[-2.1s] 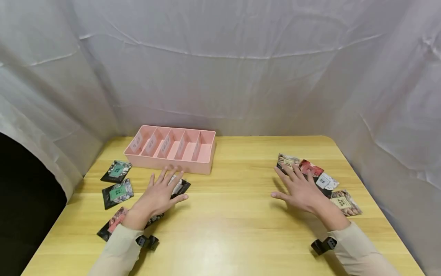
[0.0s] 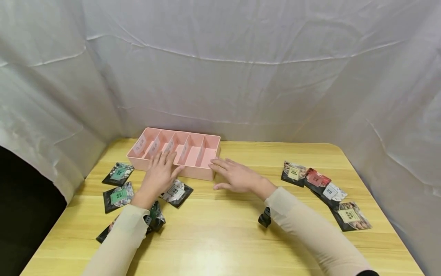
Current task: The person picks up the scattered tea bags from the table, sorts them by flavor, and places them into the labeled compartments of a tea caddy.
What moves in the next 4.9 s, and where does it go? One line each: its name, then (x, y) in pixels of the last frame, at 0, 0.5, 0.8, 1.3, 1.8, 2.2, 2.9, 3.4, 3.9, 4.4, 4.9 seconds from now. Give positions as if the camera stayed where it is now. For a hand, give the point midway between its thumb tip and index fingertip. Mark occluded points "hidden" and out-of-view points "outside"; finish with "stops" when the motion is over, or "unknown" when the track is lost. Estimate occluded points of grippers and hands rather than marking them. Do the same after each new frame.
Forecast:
pink compartment tea caddy: (175, 152) (182, 154) (188, 156) (196, 159) (203, 162) (209, 166) (210, 168) (213, 169) (219, 173) (224, 177) (229, 183)
left hand: (180, 159) (184, 159) (184, 158) (191, 160) (199, 163) (203, 167) (204, 173) (205, 173) (208, 177) (209, 179) (212, 181)
right hand: (213, 176) (219, 183) (223, 188) (228, 196) (232, 204) (235, 211) (243, 178) (247, 183) (255, 198) (258, 217) (258, 234)

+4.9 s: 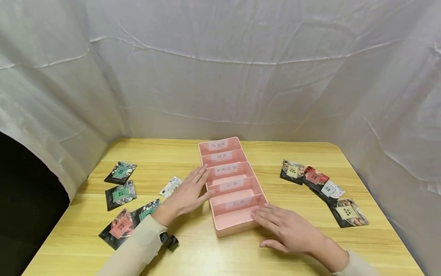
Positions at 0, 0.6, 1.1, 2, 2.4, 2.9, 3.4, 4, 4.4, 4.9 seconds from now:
pink compartment tea caddy: (229, 180) (232, 181) (234, 180) (241, 190) stops
left hand: (212, 179) (214, 181) (215, 178) (221, 182) (221, 183) unknown
right hand: (257, 229) (253, 183) (256, 181) (264, 195) (272, 187) (289, 167) (292, 166) (295, 166) (296, 165) (293, 168)

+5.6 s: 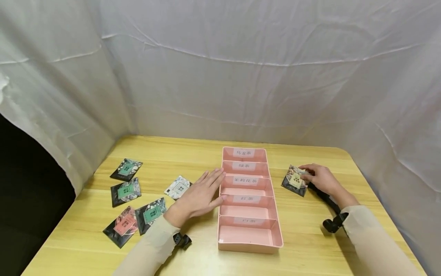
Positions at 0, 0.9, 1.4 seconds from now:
yellow and black tea bag: (296, 180) (286, 157) (269, 148)
right hand: (300, 172) (292, 147) (275, 138)

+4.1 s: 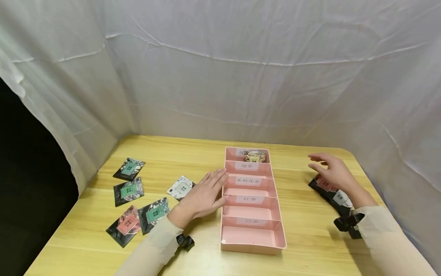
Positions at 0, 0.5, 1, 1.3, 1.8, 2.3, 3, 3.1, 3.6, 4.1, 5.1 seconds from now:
red and black tea bag: (324, 185) (324, 185) (324, 185) (325, 185) (325, 184) (325, 177) (312, 171) (309, 171) (297, 170) (280, 179) (255, 205)
right hand: (310, 160) (326, 174) (331, 180) (331, 182) (329, 181) (330, 172) (321, 165) (319, 165) (307, 164) (290, 172) (259, 195)

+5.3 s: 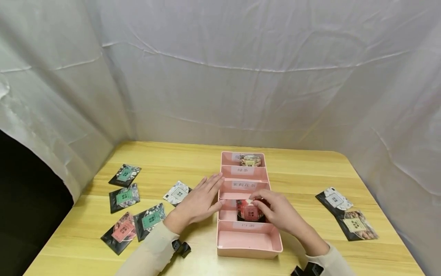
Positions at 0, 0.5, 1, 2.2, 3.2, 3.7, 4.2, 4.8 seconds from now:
white and black tea bag: (334, 200) (334, 200) (334, 200) (334, 200) (334, 199) (334, 198) (324, 196) (307, 188)
right hand: (252, 203) (256, 205) (277, 193) (332, 188) (338, 199) (339, 194) (334, 186) (319, 179)

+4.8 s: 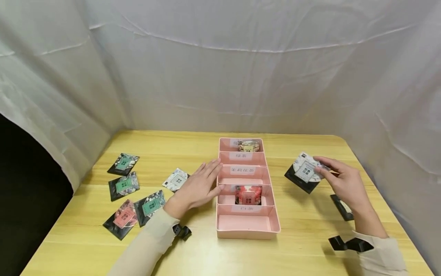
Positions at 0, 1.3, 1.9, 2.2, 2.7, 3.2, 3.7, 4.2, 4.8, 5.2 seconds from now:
white and black tea bag: (305, 172) (261, 204) (251, 217) (255, 220) stops
right hand: (316, 163) (268, 193) (253, 208) (256, 210) (259, 206) (282, 195) (309, 188) (334, 187) (350, 191) (354, 194)

